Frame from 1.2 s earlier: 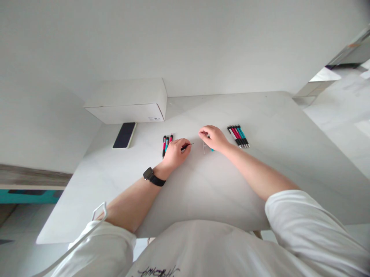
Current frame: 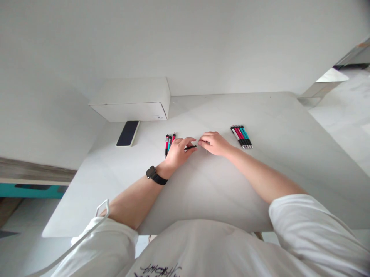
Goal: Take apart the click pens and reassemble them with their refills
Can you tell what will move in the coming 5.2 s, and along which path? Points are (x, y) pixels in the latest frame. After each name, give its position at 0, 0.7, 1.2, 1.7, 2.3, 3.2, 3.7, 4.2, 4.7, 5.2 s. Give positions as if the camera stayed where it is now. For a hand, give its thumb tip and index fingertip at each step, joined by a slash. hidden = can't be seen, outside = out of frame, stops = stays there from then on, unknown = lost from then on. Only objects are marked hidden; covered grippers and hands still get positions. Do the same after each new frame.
black pen grip section: (190, 147) (199, 140) (198, 140) (197, 140) (198, 137) (199, 143) (195, 144) stops
silver pen tip cone: (186, 149) (193, 141) (192, 142) stops
left hand: (196, 149)/(196, 142) (191, 143)/(192, 143) (191, 142)/(192, 147) (190, 141)/(190, 147) (188, 141)/(187, 147) (188, 142)/(185, 148) (185, 137)/(184, 147) (206, 160)/(203, 166) (205, 159)/(203, 160) (190, 145)/(190, 141)
right hand: (199, 143)/(200, 145) (203, 138)/(204, 143) (202, 138)/(203, 143) (203, 138)/(204, 142) (205, 137)/(203, 137) (201, 140)/(201, 141) (198, 138)/(197, 138) (213, 143)/(218, 152) (209, 161)/(210, 162) (211, 146)/(206, 145)

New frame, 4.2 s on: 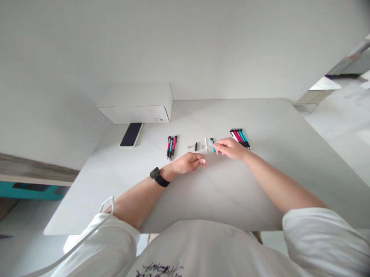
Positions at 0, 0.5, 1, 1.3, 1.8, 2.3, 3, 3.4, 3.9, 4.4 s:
black pen grip section: (196, 146) (196, 146) (196, 146) (195, 147) (200, 139) (200, 143) stops
left hand: (207, 161)/(204, 167) (205, 160)/(204, 161) (191, 147)/(191, 143) (189, 143)/(191, 144) (193, 141)/(193, 140) (195, 144)/(196, 143) (195, 144)/(195, 147) (195, 144)/(194, 143) stops
right hand: (214, 145)/(218, 154) (209, 162)/(210, 163) (211, 148)/(206, 147) (200, 144)/(195, 146) (204, 142)/(201, 140) (204, 145)/(201, 143) stops

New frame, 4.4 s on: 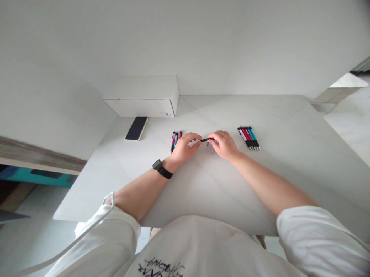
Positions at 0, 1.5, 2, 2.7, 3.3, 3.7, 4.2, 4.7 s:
white ink refill: (212, 148) (212, 148) (212, 148) (210, 146) (200, 156) (201, 160) (213, 137) (216, 131)
right hand: (209, 141)/(207, 140) (211, 137)/(211, 138) (214, 136)/(212, 136) (211, 142)/(209, 139) (201, 159)/(200, 159) (207, 158)/(203, 159) (213, 136)/(212, 138) (218, 130)/(219, 129)

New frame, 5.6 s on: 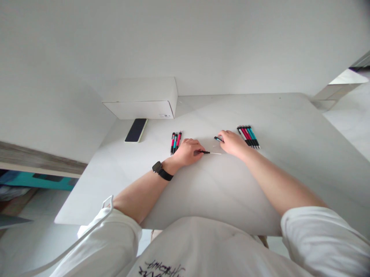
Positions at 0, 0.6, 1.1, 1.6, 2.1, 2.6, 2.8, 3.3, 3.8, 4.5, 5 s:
teal pen barrel: (219, 139) (205, 144) (207, 144) (204, 141) stops
small pen click piece: (212, 146) (212, 146) (212, 146) (212, 146) (214, 145) (214, 144) (214, 142) (212, 137) (211, 136) (211, 136) hidden
left hand: (202, 153)/(205, 152) (200, 148)/(203, 145) (200, 146)/(203, 144) stops
right hand: (222, 141)/(219, 137) (210, 145)/(203, 144) (207, 145)/(203, 144) (212, 141)/(208, 137) (216, 147)/(214, 147) (215, 144)/(214, 145) (216, 144)/(214, 143) (217, 140)/(212, 139) (212, 137)/(211, 136) stops

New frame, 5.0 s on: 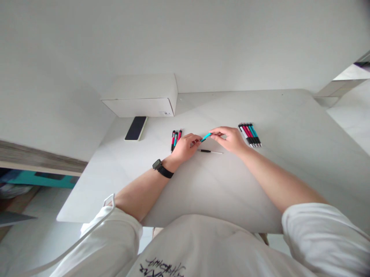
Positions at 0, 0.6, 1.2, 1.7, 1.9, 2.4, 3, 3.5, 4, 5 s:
teal pen barrel: (205, 138) (207, 136) (208, 136) (213, 132) (215, 128) (216, 131) (216, 131) (208, 137) stops
black pen grip section: (206, 151) (206, 151) (206, 151) (206, 151) (205, 151) (195, 134) (195, 135) (196, 138) (198, 138) (200, 138)
white ink refill: (216, 152) (216, 152) (216, 152) (216, 152) (215, 153) (205, 129) (204, 133) hidden hidden hidden
silver pen tip cone: (199, 150) (199, 150) (199, 150) hidden hidden hidden hidden (189, 141) hidden hidden
left hand: (199, 142)/(202, 141) (200, 144)/(204, 140) (200, 142)/(203, 140) (205, 150)/(207, 145) (204, 152)/(205, 150) (194, 137)/(195, 135) (194, 137)/(195, 135) (196, 139)/(198, 138) stops
right hand: (212, 137)/(209, 133) (214, 133)/(212, 132) (213, 134)/(214, 132) (211, 138)/(209, 136) (214, 133)/(213, 132) (217, 134)/(214, 133) (219, 132)/(215, 131) (214, 138)/(209, 137) stops

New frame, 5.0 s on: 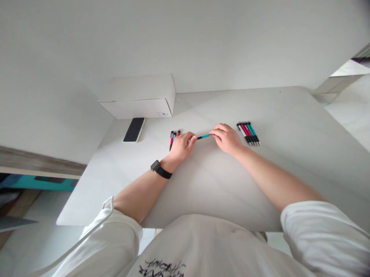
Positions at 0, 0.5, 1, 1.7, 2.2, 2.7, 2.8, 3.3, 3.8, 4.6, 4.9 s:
teal pen barrel: (207, 135) (207, 135) (208, 135) (208, 136) (214, 130) (220, 130) (221, 130) (222, 128) (222, 129) (252, 120) (263, 135)
black pen grip section: (198, 138) (198, 137) (198, 136) (196, 137) (204, 138) (217, 141) (217, 141) (218, 138) (219, 139) (254, 132) (266, 139)
silver pen tip cone: hidden hidden hidden hidden (199, 142) (216, 147) (215, 147) (216, 145) (218, 145) (256, 139) (268, 144)
left hand: (196, 139)/(196, 140) (196, 139)/(196, 141) (196, 139)/(195, 139) (196, 139)/(195, 140) (202, 143)/(202, 144) (201, 142)/(203, 143) (202, 145)/(203, 148) (203, 150)/(200, 155) stops
right hand: (214, 136)/(208, 135) (214, 135)/(208, 135) (214, 135)/(208, 134) (213, 137)/(208, 136) (218, 126)/(217, 124) (222, 123)/(220, 119) (222, 123)/(221, 118) (223, 122)/(222, 117) (223, 122)/(222, 117) (247, 110)/(247, 107) (254, 123)/(254, 123)

